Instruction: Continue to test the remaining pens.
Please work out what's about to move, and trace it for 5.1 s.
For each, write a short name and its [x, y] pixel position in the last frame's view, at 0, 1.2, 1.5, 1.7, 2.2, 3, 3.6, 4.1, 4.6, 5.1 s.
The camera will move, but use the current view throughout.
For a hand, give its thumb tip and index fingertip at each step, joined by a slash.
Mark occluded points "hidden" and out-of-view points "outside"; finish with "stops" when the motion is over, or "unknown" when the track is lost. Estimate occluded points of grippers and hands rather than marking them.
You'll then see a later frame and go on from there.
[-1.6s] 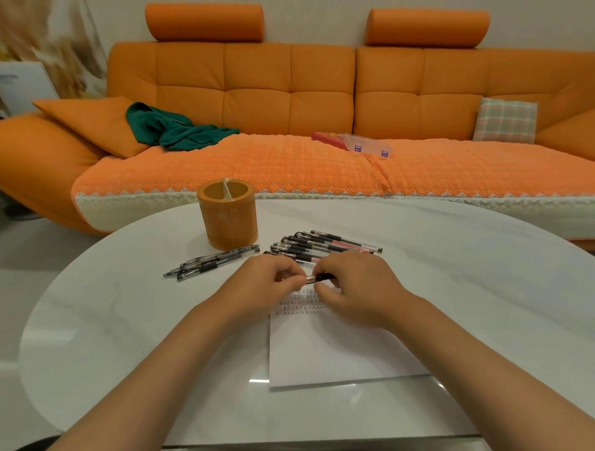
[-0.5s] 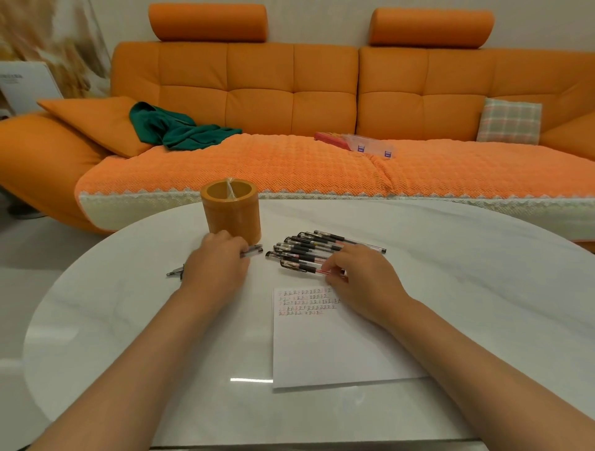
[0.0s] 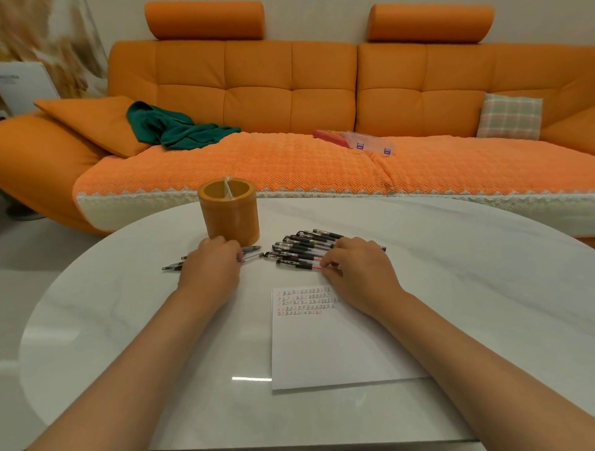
black capped gel pen: [228, 263] [312, 273] [322, 276] [328, 277] [349, 277] [355, 284] [364, 287] [364, 291] [364, 297] [366, 297]
left hand: [236, 254]/[242, 252] [302, 278]/[304, 261] [301, 276]/[304, 268] [308, 280]/[309, 269] [309, 273]/[312, 276] [295, 284]/[299, 280] [313, 295]/[308, 276] [320, 297]/[306, 275] stops
right hand: [321, 265]/[321, 265] [314, 271]/[304, 265] [328, 274]/[319, 270] [324, 280]/[306, 273] [314, 275]/[315, 281] [345, 264]/[318, 262] [334, 300]/[332, 298] [332, 305]/[343, 304] [333, 310]/[346, 307] [333, 310]/[343, 310]

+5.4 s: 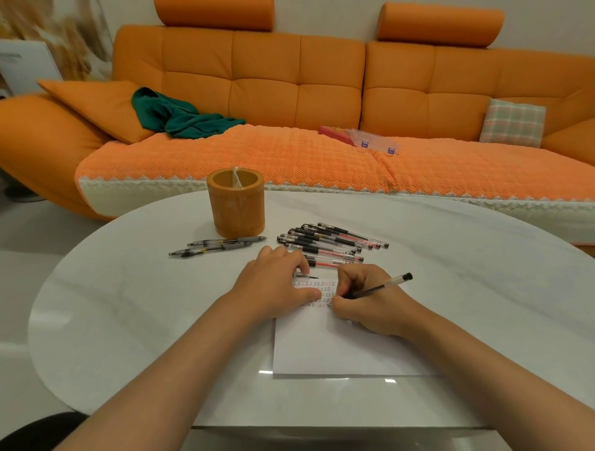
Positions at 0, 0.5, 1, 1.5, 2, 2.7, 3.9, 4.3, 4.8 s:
black capped gel pen: [372, 288] [374, 289] [370, 277] [359, 264] [343, 267] [351, 270] [311, 262] [320, 268] [320, 268]
grey click pen with yellow band: [206, 249] [206, 249] [206, 249] [206, 249] [206, 249] [206, 249] [215, 254] [240, 225] [312, 269]
left hand: [323, 289]/[310, 267] [323, 290]/[310, 267] [317, 286]/[309, 269] [298, 263]/[306, 258] [314, 268]/[320, 266] [324, 268]/[325, 278] [247, 239]/[249, 234] [264, 210]/[267, 200] [294, 236]/[302, 234]
right hand: [335, 301]/[346, 300] [336, 303]/[347, 302] [352, 263]/[329, 255] [336, 262]/[331, 255] [334, 266]/[320, 265] [308, 280]/[335, 285] [325, 265]/[322, 262] [323, 257]/[313, 235] [316, 262]/[303, 261]

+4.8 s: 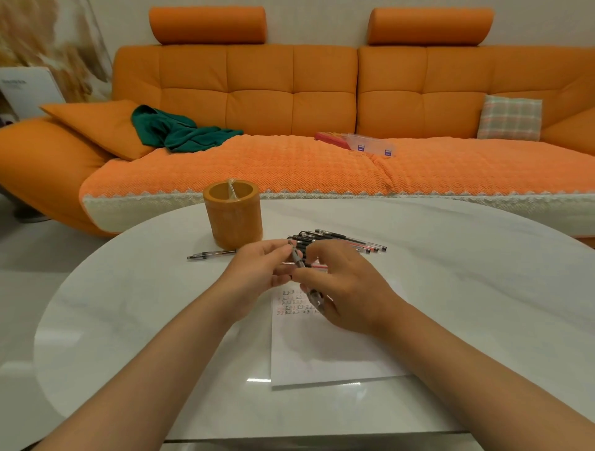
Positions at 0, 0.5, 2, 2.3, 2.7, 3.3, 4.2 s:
grey click pen with yellow band: [308, 277] [342, 283] [369, 287] stops
left hand: [289, 245]/[298, 242] [314, 291]/[314, 284] [323, 294]/[312, 282] stops
right hand: [311, 270]/[299, 270] [311, 292]/[352, 295] [338, 303]/[344, 302] [335, 302]/[347, 302] [332, 305]/[346, 303] [334, 306]/[349, 304] [335, 310]/[349, 305]

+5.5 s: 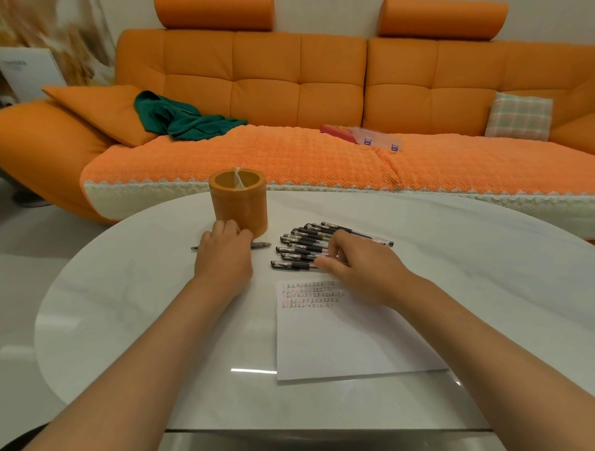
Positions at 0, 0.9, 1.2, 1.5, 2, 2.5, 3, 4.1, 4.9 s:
grey click pen with yellow band: [342, 259] [317, 271] [324, 274] stops
grey click pen: [232, 246] [272, 241] [299, 250] [316, 251] [374, 260] [375, 228] [365, 263] [373, 282] [374, 284]
left hand: [243, 242]/[249, 233] [289, 239]/[294, 231] [294, 224]/[298, 222] [303, 232]/[314, 240] [320, 285]/[323, 271] [316, 296]/[321, 282] [313, 289]/[318, 279] [332, 288]/[317, 272] [331, 288]/[317, 272]
right hand: [317, 258]/[335, 259] [323, 267]/[321, 250] [323, 264]/[312, 228] [320, 258]/[302, 250] [340, 261]/[367, 271] [366, 225]/[350, 221] [336, 262]/[334, 276] [336, 295]/[347, 296] [338, 297]/[352, 297]

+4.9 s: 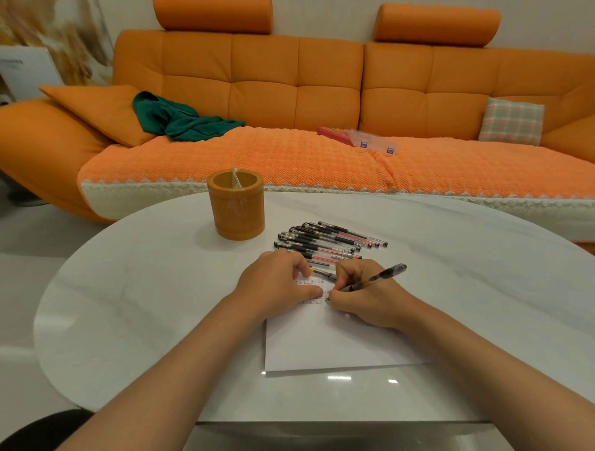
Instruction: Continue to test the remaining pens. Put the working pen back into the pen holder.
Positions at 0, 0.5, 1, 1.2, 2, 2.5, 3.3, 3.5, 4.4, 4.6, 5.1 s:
grey click pen: [367, 282] [369, 281] [369, 280] [380, 270] [381, 244] [350, 246] [326, 259] hidden hidden hidden hidden
left hand: [326, 287]/[312, 271] [326, 287]/[312, 271] [326, 288]/[312, 272] [325, 288]/[311, 272] [302, 263]/[309, 255] [300, 258]/[301, 251] [292, 259]/[287, 239] [291, 260]/[288, 245] [290, 246]/[298, 239] [295, 242]/[302, 239] [293, 233]/[299, 225]
right hand: [333, 295]/[346, 294] [333, 295]/[346, 295] [333, 299]/[347, 297] [342, 283]/[350, 283] [368, 238]/[349, 238] [329, 243]/[359, 256] [331, 253]/[333, 263] [335, 266]/[311, 257] [336, 248]/[331, 254] [331, 254]/[334, 259] [344, 241]/[334, 238]

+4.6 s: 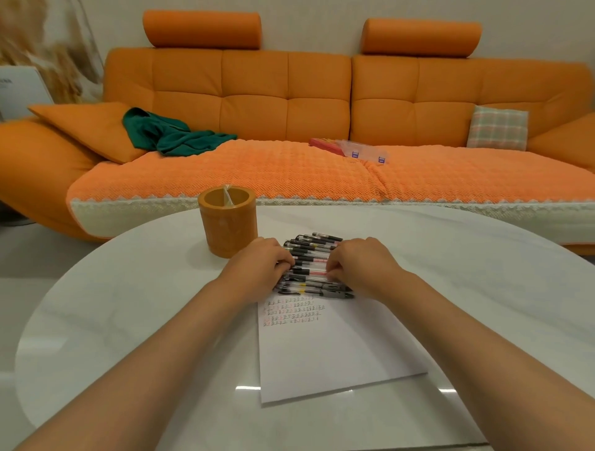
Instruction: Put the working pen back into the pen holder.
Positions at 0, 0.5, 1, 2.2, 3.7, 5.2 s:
bunch of red-ink gel pens: [315, 270] [314, 257] [317, 263] [309, 248] [288, 227] [250, 172]
left hand: [290, 259]/[297, 254] [287, 249]/[293, 240] [292, 254]/[298, 245] [284, 244]/[293, 239] [280, 225]/[275, 197] [221, 197]/[213, 175]
right hand: [327, 269]/[330, 274] [339, 255]/[329, 253] [336, 267]/[337, 266] [340, 244]/[339, 242] [300, 237]/[292, 243] [241, 171]/[238, 175]

